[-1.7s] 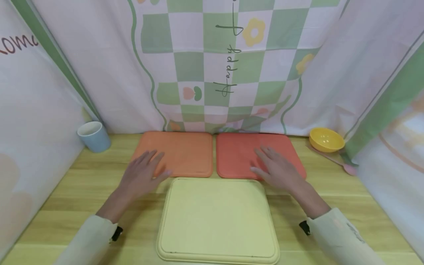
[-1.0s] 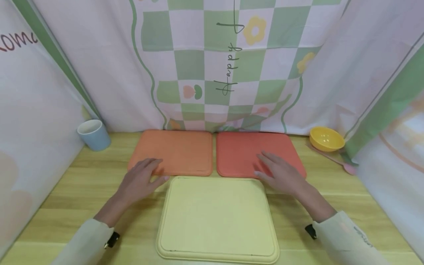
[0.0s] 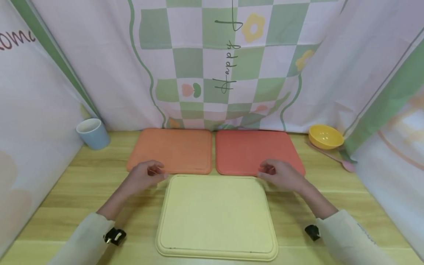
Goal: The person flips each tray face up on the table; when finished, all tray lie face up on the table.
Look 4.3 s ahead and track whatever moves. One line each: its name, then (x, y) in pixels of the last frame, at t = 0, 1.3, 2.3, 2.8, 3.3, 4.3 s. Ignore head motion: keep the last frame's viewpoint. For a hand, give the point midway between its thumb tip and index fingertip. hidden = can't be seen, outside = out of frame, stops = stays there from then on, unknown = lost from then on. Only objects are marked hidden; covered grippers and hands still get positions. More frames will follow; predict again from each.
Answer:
left hand: (175, 171) (182, 181) (189, 180) (183, 179) stops
right hand: (267, 171) (266, 182) (261, 184) (267, 182) (268, 180) (266, 176)

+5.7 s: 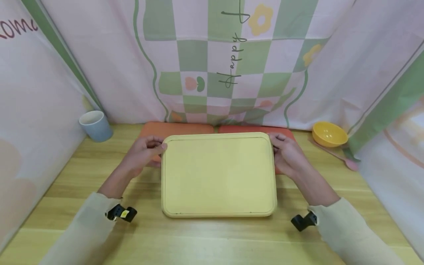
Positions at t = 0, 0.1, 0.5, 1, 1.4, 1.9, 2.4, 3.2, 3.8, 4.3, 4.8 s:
yellow tray: (219, 175) (219, 174) (218, 167) (220, 153) (217, 146) (216, 142) (212, 134) (213, 137) (215, 137) (213, 143) (213, 149)
left hand: (175, 143) (176, 140) (175, 135) (171, 127) (170, 123) (167, 126) (152, 131) (157, 126) (168, 134) (170, 138) (172, 141)
right hand: (277, 137) (276, 133) (276, 130) (284, 120) (286, 120) (287, 121) (287, 120) (279, 131) (282, 128) (273, 136) (271, 139)

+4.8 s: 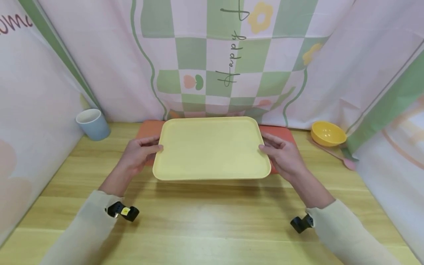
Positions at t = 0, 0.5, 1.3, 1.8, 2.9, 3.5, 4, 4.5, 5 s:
yellow tray: (211, 148) (213, 159) (208, 172) (210, 178) (208, 192) (208, 195) (208, 199) (210, 203) (209, 206)
left hand: (170, 140) (174, 143) (171, 151) (173, 155) (172, 165) (171, 169) (170, 173) (170, 177) (170, 180)
right hand: (269, 138) (269, 142) (264, 153) (263, 155) (262, 167) (262, 171) (263, 173) (264, 176) (264, 180)

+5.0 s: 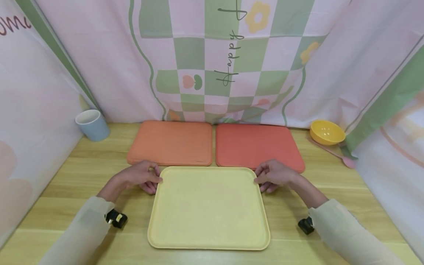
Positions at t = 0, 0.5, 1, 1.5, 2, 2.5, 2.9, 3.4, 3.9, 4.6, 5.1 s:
left hand: (170, 180) (170, 179) (173, 166) (190, 155) (206, 145) (213, 140) (219, 139) (223, 137) (225, 137) (227, 135) (228, 135)
right hand: (263, 179) (263, 179) (266, 170) (275, 155) (282, 148) (288, 143) (291, 140) (297, 139) (304, 140) stops

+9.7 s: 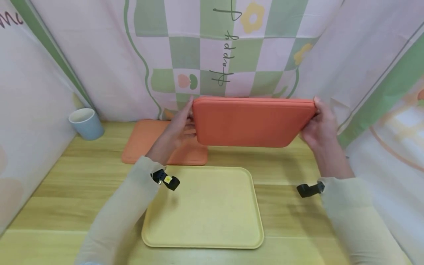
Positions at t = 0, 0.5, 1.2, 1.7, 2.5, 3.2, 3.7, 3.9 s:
red tray: (250, 121) (252, 120) (248, 125) (237, 126) (237, 126) (236, 131) (239, 137) (240, 137)
left hand: (204, 108) (204, 108) (198, 123) (195, 107) (198, 113) (199, 124) (202, 129) (204, 130)

